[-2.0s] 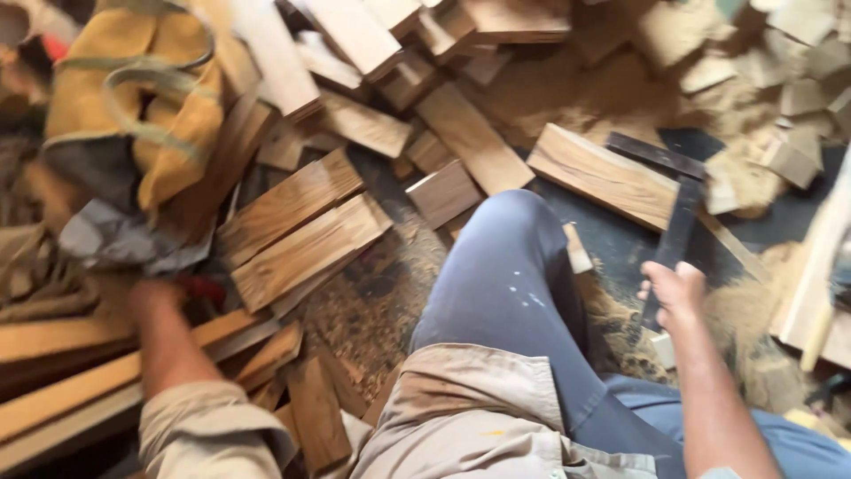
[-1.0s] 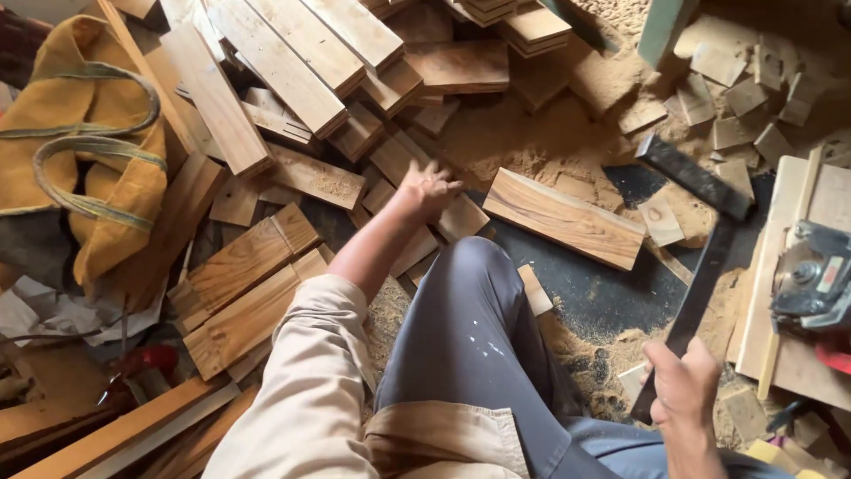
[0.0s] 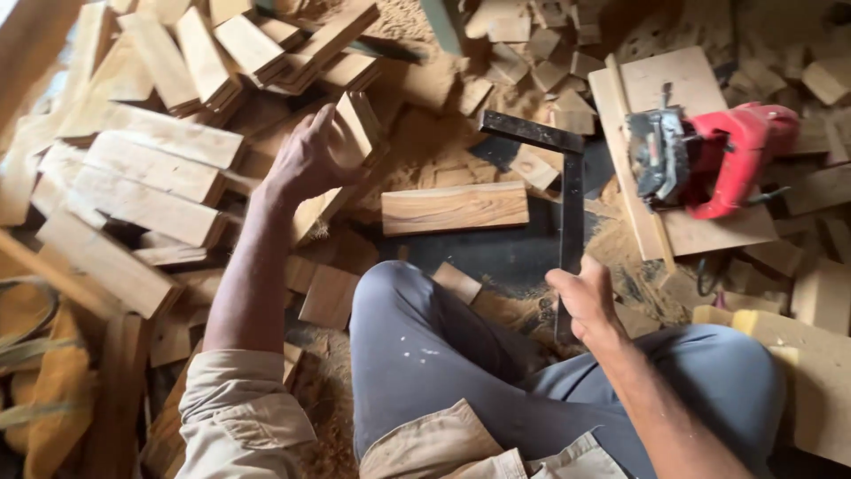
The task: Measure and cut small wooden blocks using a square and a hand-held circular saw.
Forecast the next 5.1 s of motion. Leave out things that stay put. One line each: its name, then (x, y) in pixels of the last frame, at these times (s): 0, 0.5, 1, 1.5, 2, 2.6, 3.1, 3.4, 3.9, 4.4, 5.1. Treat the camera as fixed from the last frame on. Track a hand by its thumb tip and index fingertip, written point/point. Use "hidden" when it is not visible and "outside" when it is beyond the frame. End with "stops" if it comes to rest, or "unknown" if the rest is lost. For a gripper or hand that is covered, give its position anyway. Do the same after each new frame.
black metal try square: (572, 200) (592, 187) (558, 207) (510, 220) (502, 229) (500, 233) stops
red circular saw with wooden base plate: (694, 160) (694, 160) (694, 160) (694, 160) (724, 163) (684, 195) (581, 245) (576, 243) (574, 234) (573, 227) (563, 207)
pale wooden plank: (338, 166) (438, 215) (449, 205) (453, 214) (445, 212) (444, 212) (441, 214) (440, 212) (438, 212) stops
left hand: (372, 187)/(353, 110) (507, 240)/(500, 167) (445, 233)/(449, 177) (482, 183)/(460, 158) (480, 181)/(458, 167) (480, 179)/(450, 169) (474, 172)/(451, 167) stops
right hand: (551, 274)/(556, 267) (561, 273)/(569, 266) (545, 278)/(557, 274) (513, 280)/(524, 273) (772, 154)/(797, 144) (690, 176)/(698, 163) (590, 253)/(592, 249) (583, 249)/(583, 249) (581, 239)/(579, 240) (580, 231)/(579, 231) (570, 204)/(570, 202)

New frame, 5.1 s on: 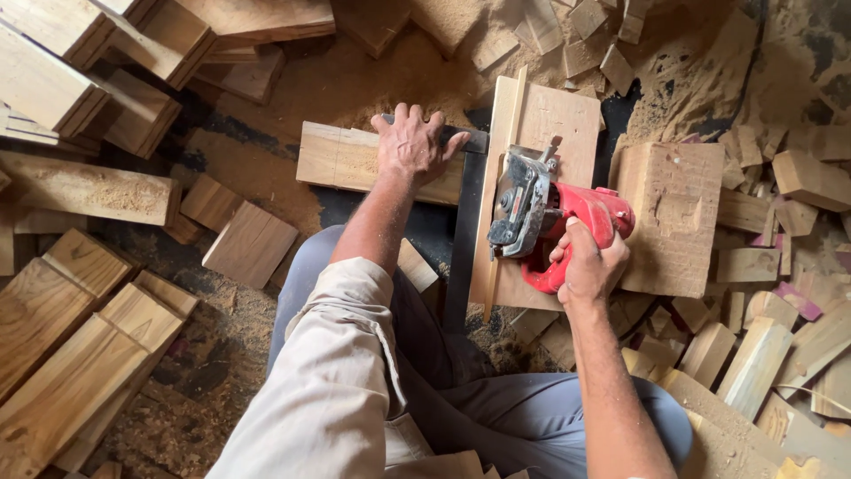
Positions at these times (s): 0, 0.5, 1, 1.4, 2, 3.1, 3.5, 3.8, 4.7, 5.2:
black metal try square: (468, 213) (466, 210) (466, 206) (468, 207) (467, 209) (460, 205) (461, 197) (533, 175) (476, 197) (468, 212)
red circular saw with wooden base plate: (551, 213) (546, 195) (550, 162) (639, 186) (687, 205) (700, 186) stops
pale wooden plank: (403, 164) (399, 160) (398, 157) (398, 162) (401, 163) (405, 165) (407, 164) (403, 160) (423, 168) (416, 167)
small wooden offcut block: hidden hidden hidden (513, 182) (513, 182) (528, 135) (562, 76) stops
left hand: (467, 137)/(436, 125) (461, 134)/(433, 124) (461, 131)/(434, 119) (462, 134)/(436, 119) (466, 135)/(437, 122) (456, 131)/(428, 118) (457, 139)/(428, 118) (420, 194)/(427, 133) (469, 145)/(452, 103) (472, 152)/(446, 125)
right hand: (574, 219)/(572, 216) (573, 200)/(569, 199) (581, 157)/(578, 155) (684, 189)/(681, 182) (736, 200)/(742, 186) (516, 164)/(552, 118) (436, 259)/(447, 256) (495, 233)/(504, 230) (458, 258)/(469, 259) (722, 205)/(759, 204)

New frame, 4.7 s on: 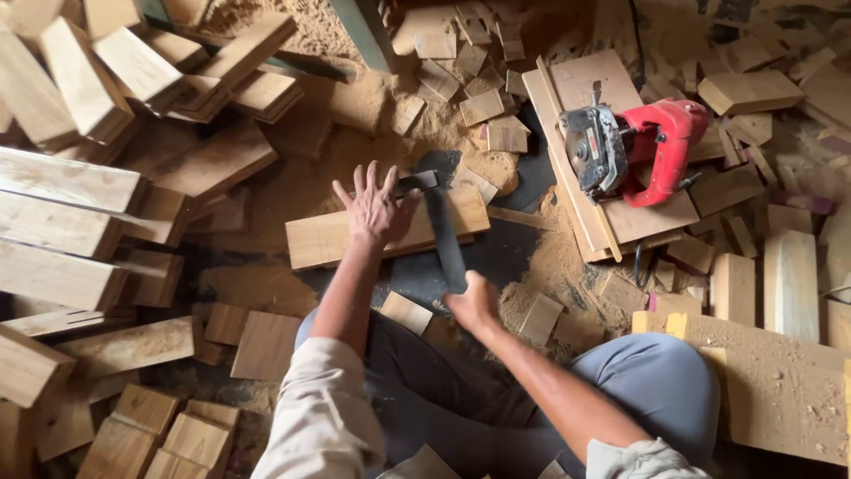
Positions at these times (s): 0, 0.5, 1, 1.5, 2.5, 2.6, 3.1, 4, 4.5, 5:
black metal try square: (443, 233) (439, 249) (435, 250) (439, 250) (438, 251) (438, 252) (438, 252) (435, 248) stops
red circular saw with wooden base plate: (622, 150) (622, 150) (607, 166) (516, 256) (508, 250) (509, 250) (510, 249) (508, 232) (504, 214) (498, 200)
pale wooden plank: (387, 228) (380, 229) (378, 230) (378, 230) (373, 232) (373, 233) (373, 233) (368, 231) stops
left hand: (417, 194)/(390, 168) (420, 199)/(393, 186) (419, 201)/(389, 185) (415, 193)/(391, 185) (418, 199)/(391, 187) (418, 199)/(391, 186) (418, 200)/(390, 186) stops
right hand: (450, 291)/(462, 289) (652, 155)/(686, 141) (620, 166)/(629, 148) (541, 251)/(537, 263) (524, 254)/(524, 260) (524, 253)/(523, 259) (522, 251)/(525, 255) (518, 229)/(520, 242) (514, 212)/(515, 226) (504, 193)/(506, 208)

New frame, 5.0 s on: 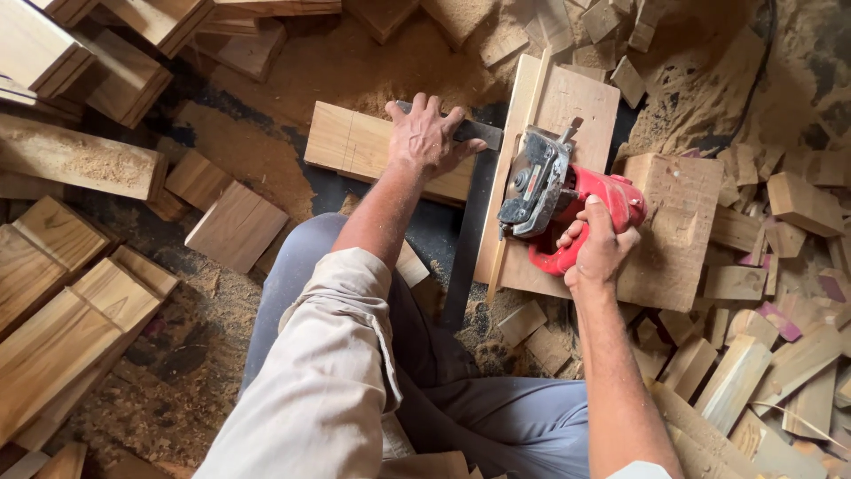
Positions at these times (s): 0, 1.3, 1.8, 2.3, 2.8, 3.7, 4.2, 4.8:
black metal try square: (476, 209) (471, 205) (485, 214) (467, 207) (476, 215) (470, 206) (479, 194) (525, 161)
red circular saw with wooden base plate: (561, 196) (579, 120) (730, 270) (690, 216) (707, 214) stops
pale wooden plank: (412, 156) (410, 146) (422, 154) (413, 155) (424, 165) (418, 162) (423, 155) (398, 124)
small wooden offcut block: hidden hidden (553, 221) (553, 221) (553, 221) (529, 205) (600, 105) (580, 62)
left hand: (485, 146)/(459, 118) (482, 140)/(458, 113) (499, 155)/(477, 125) (480, 145)/(451, 115) (487, 155)/(460, 125) (473, 147)/(449, 114) (441, 177)/(435, 118) (432, 158)/(405, 98)
right hand: (595, 198)/(585, 213) (619, 114)/(614, 126) (770, 276)/(774, 276) (731, 213)/(733, 204) (674, 222)/(711, 206) (506, 226)/(529, 197) (532, 199)/(564, 194) (490, 219)/(497, 213)

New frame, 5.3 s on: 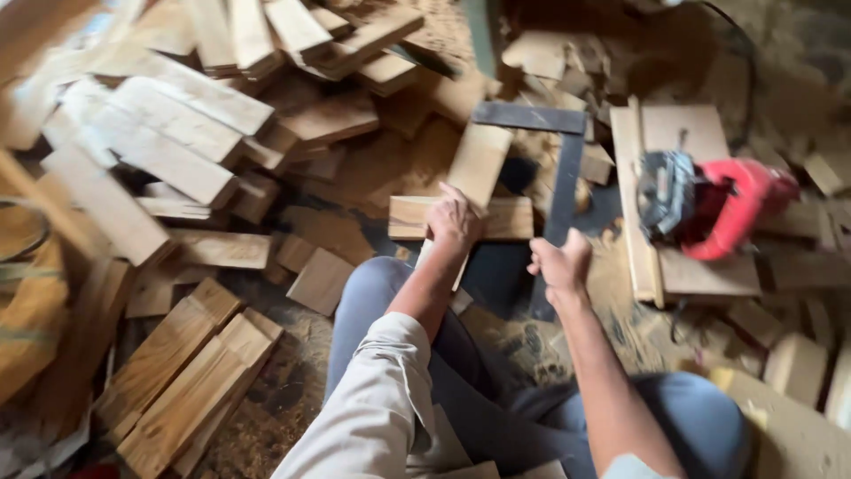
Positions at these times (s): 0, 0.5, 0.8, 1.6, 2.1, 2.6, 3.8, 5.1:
black metal try square: (565, 184) (576, 184) (539, 210) (500, 254) (497, 255) (501, 259) (496, 260) (493, 258)
red circular saw with wooden base plate: (698, 202) (698, 202) (698, 202) (698, 202) (701, 211) (597, 253) (545, 265) (533, 239)
pale wooden plank: (463, 200) (475, 223) (457, 220) (450, 224) (446, 228) (448, 227) (445, 226) (436, 226)
left hand: (482, 211)/(442, 180) (484, 284)/(518, 223) (480, 254)/(471, 194) (492, 201)/(467, 189) (485, 204)/(461, 188) (496, 210)/(470, 188) (488, 195)/(466, 194) (482, 194)/(463, 191)
right hand: (535, 238)/(549, 239) (545, 242)/(556, 240) (519, 261)/(527, 257) (632, 244)/(662, 246) (746, 212)/(747, 209) (632, 257)/(637, 254) (575, 284)/(583, 276) (576, 251)/(576, 254)

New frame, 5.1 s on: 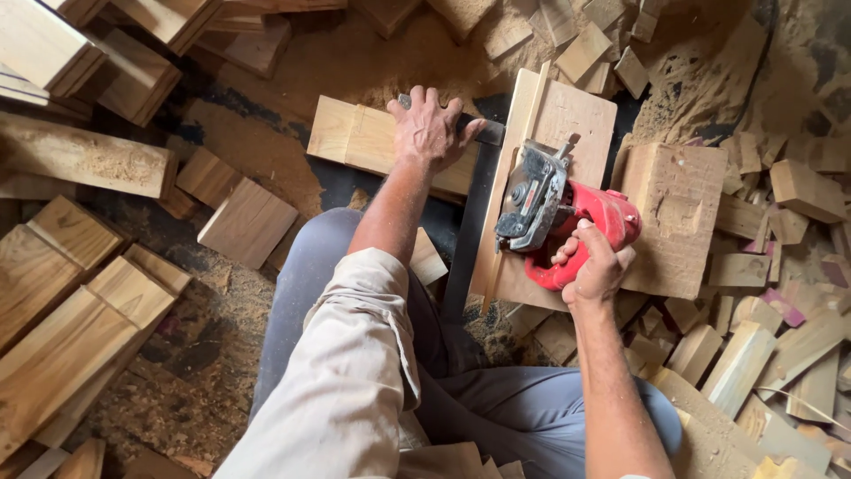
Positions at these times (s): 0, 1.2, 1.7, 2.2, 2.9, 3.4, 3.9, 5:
red circular saw with wooden base plate: (556, 208) (581, 116) (692, 234) (590, 222) (559, 198) (566, 158) (612, 134) (698, 201)
pale wooden plank: (414, 149) (412, 136) (406, 142) (408, 144) (407, 139) (405, 136) (402, 134) (409, 138)
right hand: (585, 224)/(582, 225) (613, 114)/(608, 129) (733, 246)/(727, 245) (619, 238)/(616, 234) (582, 213)/(578, 214) (592, 164)/(590, 168) (649, 140)/(648, 136) (744, 198)/(752, 184)

